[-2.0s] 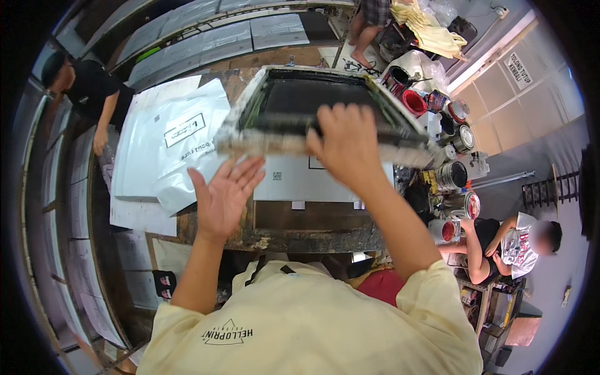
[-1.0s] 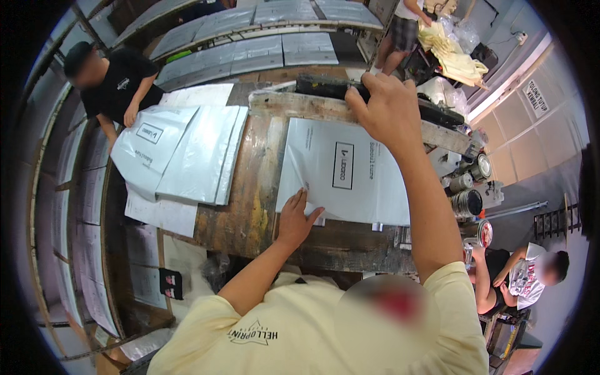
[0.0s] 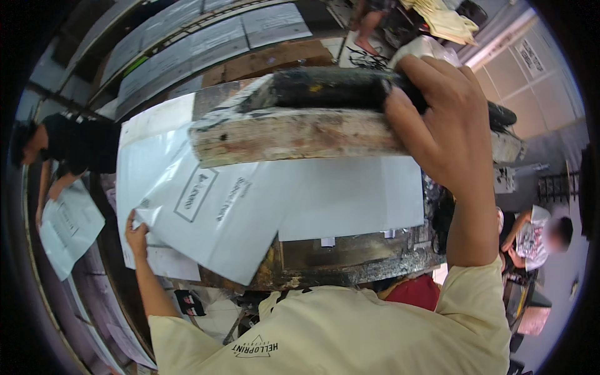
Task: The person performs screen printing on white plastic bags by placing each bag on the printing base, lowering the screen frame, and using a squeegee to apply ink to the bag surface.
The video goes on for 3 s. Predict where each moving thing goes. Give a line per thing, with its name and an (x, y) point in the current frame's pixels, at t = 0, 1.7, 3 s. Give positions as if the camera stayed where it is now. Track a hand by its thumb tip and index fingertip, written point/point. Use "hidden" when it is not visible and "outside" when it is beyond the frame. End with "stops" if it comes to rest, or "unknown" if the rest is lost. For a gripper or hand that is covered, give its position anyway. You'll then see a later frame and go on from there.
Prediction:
wooden screen printing frame: (347, 127) (377, 174) (340, 166)
ink-stained black squeegee: (389, 92) (411, 151) (339, 105)
white plastic bag: (211, 202) (194, 242) (194, 242)
left hand: (143, 224)/(133, 209) (323, 256)/(298, 200) (248, 252)/(278, 254)
right hand: (397, 97)/(408, 76) (366, 151)/(397, 114) (325, 109)/(329, 101)

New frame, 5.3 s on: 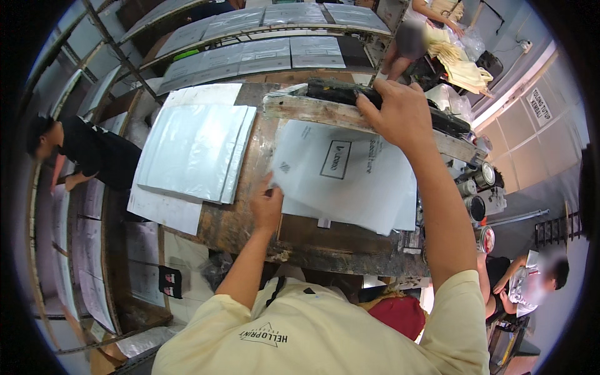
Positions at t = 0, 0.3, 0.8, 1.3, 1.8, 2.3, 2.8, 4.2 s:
wooden screen printing frame: (361, 114) (355, 109) (355, 108) (352, 164) (346, 168) (347, 168) (352, 163) (362, 105)
ink-stained black squeegee: (389, 101) (380, 100) (382, 95) (350, 214) (348, 171) (358, 117) (353, 208) (388, 86)
white plastic bag: (342, 171) (282, 169) (219, 159) (219, 159) (219, 159) (219, 159) (219, 159) hidden
white plastic bag: (302, 209) (302, 209) (302, 209) hidden hidden hidden hidden (353, 173)
left hand: (276, 189)/(271, 174) (207, 183)/(202, 167) (204, 154)/(196, 145) (257, 203)/(288, 215) (262, 214)/(286, 228) (265, 219)/(287, 229) (261, 206)/(288, 218) (324, 224)/(302, 199)
right hand: (360, 98)/(380, 98) (369, 99)/(387, 97) (369, 92)/(388, 87) (336, 218)/(342, 207) (335, 177)/(337, 162) (345, 118)/(351, 113) (337, 206)/(347, 198) (368, 79)/(381, 67)

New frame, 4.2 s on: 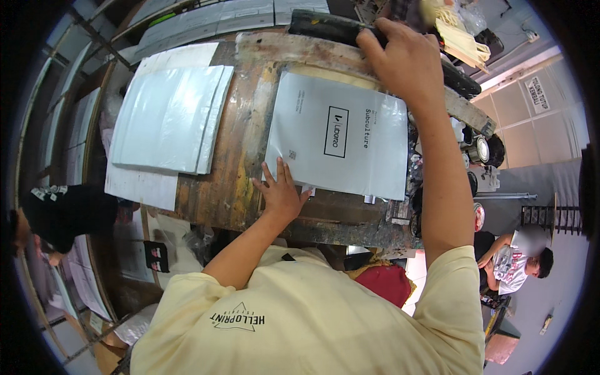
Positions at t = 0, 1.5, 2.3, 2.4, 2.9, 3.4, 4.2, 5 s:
wooden screen printing frame: (356, 64) (316, 52) (340, 114) (339, 121) (333, 129) (335, 129) (361, 96) (357, 70)
ink-stained black squeegee: (389, 45) (361, 40) (347, 154) (339, 178) (334, 136) (346, 77) (380, 107) (389, 56)
white plastic bag: (339, 136) (186, 171) (165, 144) stops
white plastic bag: hidden (345, 171) (345, 171) (345, 171) (345, 171) (345, 171) (345, 171) (337, 138)
left hand: (308, 191)/(284, 164) (135, 124)/(137, 123) (205, 160)/(255, 161) (220, 169)/(262, 181) (235, 182)/(261, 197) (241, 186)/(262, 193) (239, 144)/(268, 128) (307, 193)/(281, 167)
right hand: (365, 34)/(380, 23) (381, 40)/(390, 32) (336, 153)/(343, 137) (324, 181)/(330, 170) (322, 145)/(323, 128) (331, 78)/(339, 75) (348, 108)/(366, 97) (362, 48)/(381, 43)

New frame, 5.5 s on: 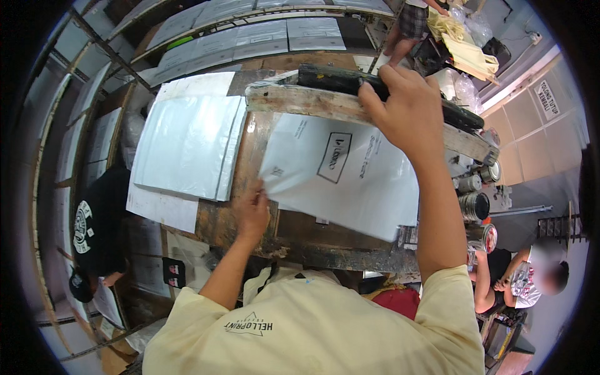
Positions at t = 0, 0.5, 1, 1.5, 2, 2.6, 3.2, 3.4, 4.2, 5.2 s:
wooden screen printing frame: (361, 108) (335, 91) (352, 132) (347, 155) (347, 156) (350, 154) (362, 121) (359, 95) (373, 100) (344, 71)
ink-stained black squeegee: (392, 92) (377, 78) (364, 153) (343, 210) (354, 111) (352, 190) (389, 110) (389, 75) (397, 80) (383, 52)
white plastic bag: (339, 169) (225, 169) (202, 151) (202, 151) (202, 151) (202, 151) (202, 151) (202, 151) (202, 151) hidden
white plastic bag: hidden (341, 189) (341, 189) (341, 189) (341, 189) (341, 189) (341, 189) (350, 166) (359, 162) (205, 160)
left hand: (260, 194)/(258, 180) (154, 166)/(151, 153) (215, 188)/(266, 173) (253, 205)/(282, 216) (257, 211)/(283, 221) (257, 209)/(280, 216) (315, 221)/(295, 193) (319, 233)/(298, 204) (323, 177)/(316, 165) (158, 129)/(151, 119)
right hand: (363, 87)/(383, 86) (379, 78)/(394, 71) (348, 165)/(366, 138) (329, 220)/(332, 204) (341, 113)/(346, 106) (333, 190)/(343, 181) (360, 106)/(380, 101) (367, 75)/(389, 76) (366, 71)/(384, 64) (380, 52)/(395, 39)

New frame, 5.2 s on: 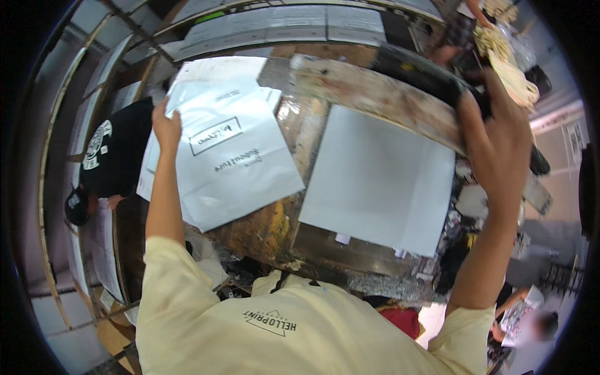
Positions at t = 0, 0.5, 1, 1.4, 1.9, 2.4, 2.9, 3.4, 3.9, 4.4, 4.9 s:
wooden screen printing frame: (412, 103) (384, 176) (378, 170) (382, 170) (388, 176) (418, 169) (428, 150) (400, 132) (388, 126) (393, 179) (377, 172)
ink-stained black squeegee: (464, 94) (375, 239) (380, 172) (400, 117) (379, 233) (451, 160) (463, 135) (454, 120) (443, 124) (394, 222) (371, 207)
white plastic bag: (377, 178) (377, 178) (377, 178) (377, 178) (377, 178) (377, 178) (386, 179) (306, 185) (203, 175) (216, 169) (216, 169)
left hand: (175, 117)/(168, 105) (266, 212)/(298, 222) (272, 217)/(298, 231) (273, 220)/(297, 230) (268, 213)/(298, 224) (334, 242)/(315, 208) (350, 203)/(341, 184) (212, 175)/(210, 158) (156, 120)/(160, 105) (255, 216)/(305, 207) (271, 214)/(299, 227)
right hand: (463, 96)/(478, 80) (357, 238)/(366, 229) (367, 177)/(371, 161) (384, 117)/(390, 111) (362, 229)/(375, 219) (425, 151)/(444, 139) (433, 125)/(451, 112) (448, 123)/(462, 111) (452, 130)/(466, 116) (378, 220)/(390, 201) (356, 214)/(361, 197)

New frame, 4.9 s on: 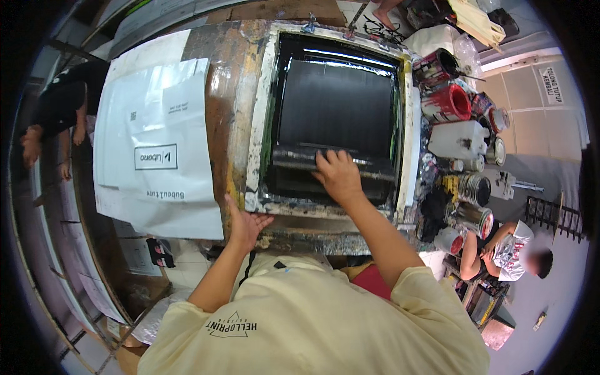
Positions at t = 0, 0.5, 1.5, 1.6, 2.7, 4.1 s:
wooden screen printing frame: (335, 122) (338, 118) (368, 116) (368, 113) (379, 90) (335, 120)
ink-stained black squeegee: (334, 162) (348, 56) (424, 101) (423, 98) (434, 76) (334, 179)
white plastic bag: (347, 191) (347, 191) (347, 191) (347, 191) (312, 145) (166, 120)
left hand: (225, 194)/(260, 198) (228, 200)/(259, 199) (302, 213)/(275, 181) (303, 214)/(275, 182) (204, 167)/(197, 149) (230, 192)/(262, 197)
right hand: (318, 172)/(320, 154) (329, 59)/(335, 52) (384, 95)/(411, 84) (386, 90)/(413, 81) (399, 63)/(422, 58) (317, 189)/(318, 169)

